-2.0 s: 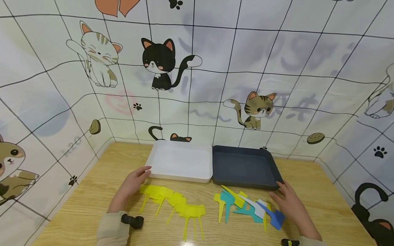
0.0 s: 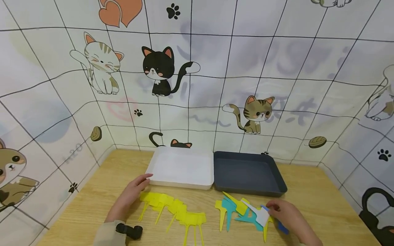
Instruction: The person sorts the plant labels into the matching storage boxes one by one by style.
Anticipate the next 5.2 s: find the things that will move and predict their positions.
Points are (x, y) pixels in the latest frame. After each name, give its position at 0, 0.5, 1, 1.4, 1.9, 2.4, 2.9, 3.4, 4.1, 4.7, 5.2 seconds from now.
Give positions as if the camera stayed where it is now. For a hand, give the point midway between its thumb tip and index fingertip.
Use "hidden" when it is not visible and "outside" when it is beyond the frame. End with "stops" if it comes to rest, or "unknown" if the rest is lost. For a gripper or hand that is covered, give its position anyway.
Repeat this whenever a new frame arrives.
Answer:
blue T-shaped plant label: (281, 226) (282, 228) (274, 218) (272, 218) (265, 204) (262, 190) (243, 176) (235, 174) (230, 179) (226, 179) (225, 179)
right hand: (269, 211) (272, 212) (270, 199) (270, 201) (275, 190) (276, 183) (259, 175) (249, 172) (241, 177) (236, 183) (237, 183)

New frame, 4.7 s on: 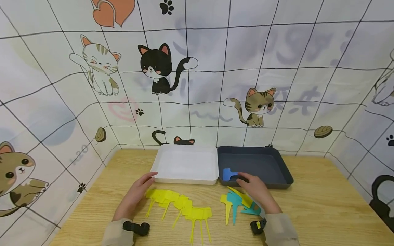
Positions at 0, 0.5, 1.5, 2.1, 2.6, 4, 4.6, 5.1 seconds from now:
white T-shaped plant label: (264, 210) (264, 210) (264, 210) (264, 210) (265, 210) (265, 210) (261, 207) (254, 196)
right hand: (240, 177) (240, 177) (252, 174) (253, 192) (255, 195) (259, 202) (254, 193) (256, 185)

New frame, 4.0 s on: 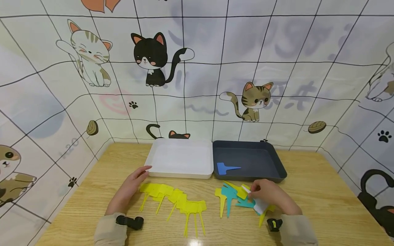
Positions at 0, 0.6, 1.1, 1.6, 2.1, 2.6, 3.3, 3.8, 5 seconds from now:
white T-shaped plant label: (259, 204) (255, 201) (249, 191) (252, 175) (251, 167) (242, 169) (238, 170) stops
right hand: (253, 196) (248, 187) (250, 180) (260, 169) (264, 166) (254, 170) (246, 172) (250, 170) (252, 170)

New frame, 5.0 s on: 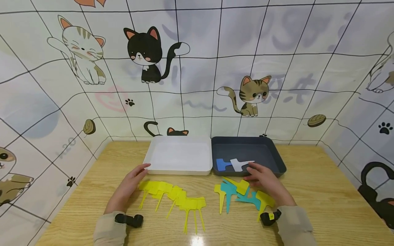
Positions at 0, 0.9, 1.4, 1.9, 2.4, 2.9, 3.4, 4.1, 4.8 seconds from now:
yellow T-shaped plant label: (241, 187) (241, 187) (241, 187) (241, 187) (241, 187) (238, 186) (236, 184) (239, 194) (240, 196)
right hand: (251, 166) (240, 170) (236, 177) (241, 186) (241, 189) (240, 190) (243, 189) stops

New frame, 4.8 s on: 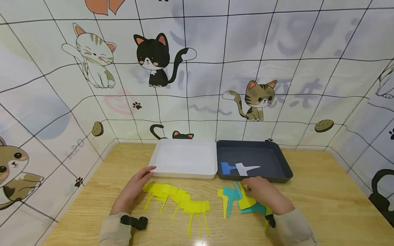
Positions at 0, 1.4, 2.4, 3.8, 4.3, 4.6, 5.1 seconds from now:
yellow T-shaped plant label: (246, 200) (258, 163) (265, 170) (262, 174) stops
right hand: (248, 191) (264, 157) (271, 166) (248, 166) (233, 184) (229, 188) (228, 196)

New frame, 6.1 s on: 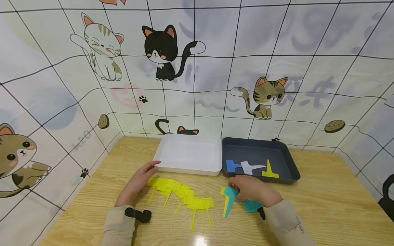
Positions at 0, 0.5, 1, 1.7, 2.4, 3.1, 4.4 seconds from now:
teal T-shaped plant label: (231, 195) (230, 192) (235, 189) (245, 158) (263, 155) (263, 161) (259, 166)
right hand: (234, 196) (233, 193) (240, 190) (249, 158) (272, 154) (272, 158) (266, 161)

